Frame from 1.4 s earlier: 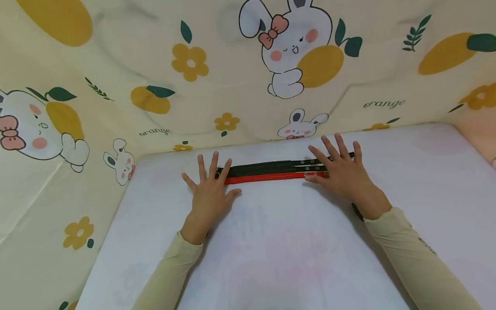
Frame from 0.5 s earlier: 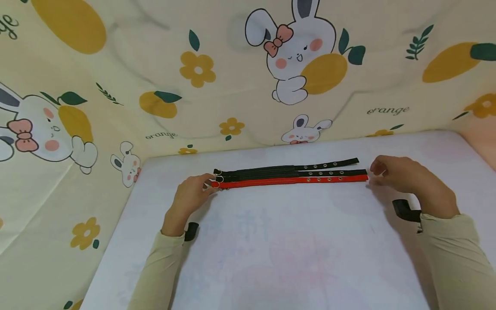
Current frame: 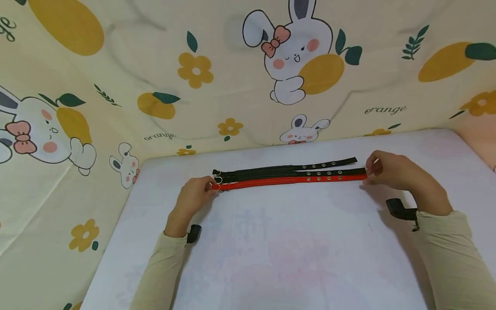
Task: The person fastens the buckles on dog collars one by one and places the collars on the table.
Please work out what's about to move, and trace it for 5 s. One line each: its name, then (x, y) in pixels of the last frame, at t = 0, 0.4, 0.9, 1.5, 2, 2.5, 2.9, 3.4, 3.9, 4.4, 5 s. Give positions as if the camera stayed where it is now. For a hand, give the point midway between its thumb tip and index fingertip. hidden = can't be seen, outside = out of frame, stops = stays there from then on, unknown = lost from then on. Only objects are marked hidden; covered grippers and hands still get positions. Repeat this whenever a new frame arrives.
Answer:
red dog collar: (288, 181) (287, 180) (289, 182) (286, 182) (282, 183) (282, 190) (282, 194) (282, 192) (281, 193) (280, 195) (281, 198)
left hand: (221, 189) (222, 190) (223, 187) (228, 180) (238, 164) (247, 157) (256, 159) (263, 161) (266, 165) (266, 166) (268, 169)
right hand: (370, 177) (367, 175) (368, 175) (337, 163) (319, 145) (304, 150) (293, 159) (284, 168) (282, 171) (282, 174) (280, 175)

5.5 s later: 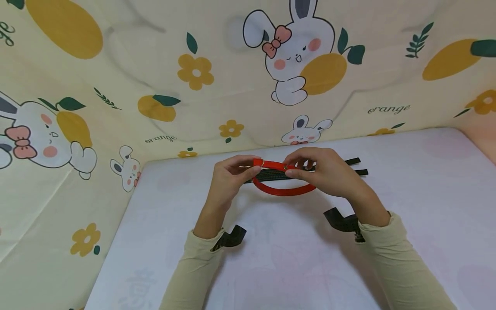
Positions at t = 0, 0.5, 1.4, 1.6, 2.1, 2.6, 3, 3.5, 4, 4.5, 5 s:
red dog collar: (285, 192) (288, 187) (288, 191) (288, 189) (287, 194) (282, 202) (278, 190) (280, 195) (275, 195) (273, 194) (272, 191)
left hand: (265, 163) (271, 167) (273, 166) (277, 167) (278, 167) (272, 159) (271, 164) (278, 169) (274, 166) (272, 164) (264, 156)
right hand: (290, 171) (291, 166) (289, 169) (291, 169) (288, 170) (285, 169) (289, 167) (281, 157) (286, 164) (282, 165) (276, 164)

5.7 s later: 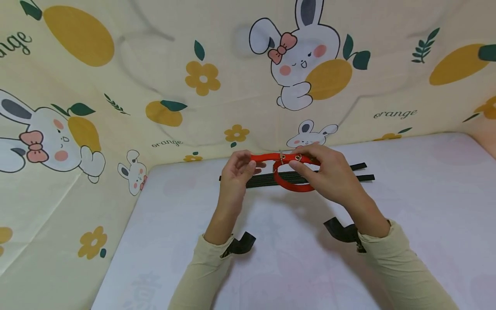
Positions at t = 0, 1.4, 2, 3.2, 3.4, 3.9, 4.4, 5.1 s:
red dog collar: (295, 188) (294, 196) (286, 196) (278, 194) (277, 193) (277, 191) (275, 190) (274, 188)
left hand: (260, 157) (275, 166) (275, 163) (274, 164) (273, 163) (271, 162) (266, 160) (260, 157)

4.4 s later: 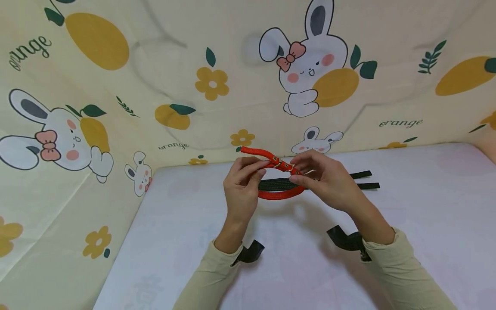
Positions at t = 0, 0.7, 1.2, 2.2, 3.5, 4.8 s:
red dog collar: (280, 195) (279, 193) (288, 198) (284, 198) (291, 197) (279, 205)
left hand: (272, 165) (266, 162) (287, 174) (284, 172) (280, 170) (267, 177)

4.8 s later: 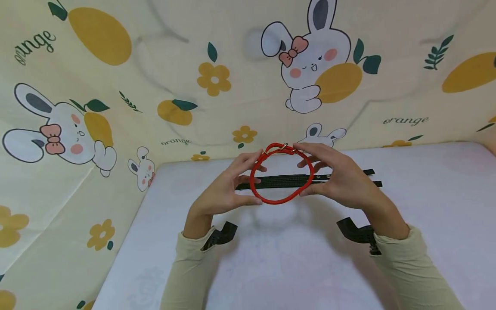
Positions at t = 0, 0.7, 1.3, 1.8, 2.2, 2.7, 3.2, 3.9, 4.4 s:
red dog collar: (279, 201) (261, 216) (245, 226) (244, 231) stops
left hand: (268, 173) (246, 190) (234, 204) (237, 209) (230, 196) (233, 188) (235, 188) (237, 179) (238, 172)
right hand: (301, 171) (279, 186) (261, 202) (262, 209) (295, 186) (381, 181) (372, 184) (360, 173) (358, 164)

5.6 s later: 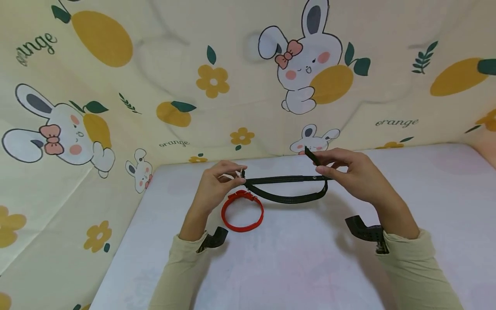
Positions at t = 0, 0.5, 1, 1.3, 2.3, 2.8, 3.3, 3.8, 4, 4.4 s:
black dog collar: (292, 200) (294, 207) (294, 212) (293, 210) (290, 203) (292, 203) (291, 207) (287, 210) (285, 218) (279, 204)
left hand: (250, 174) (260, 176) (266, 179) (269, 181) (265, 175) (269, 176) (275, 181) (277, 181) (275, 178) (271, 176)
right hand: (319, 163) (307, 173) (296, 181) (292, 183) (297, 180) (299, 178) (292, 183) (286, 183) (287, 183) (294, 179)

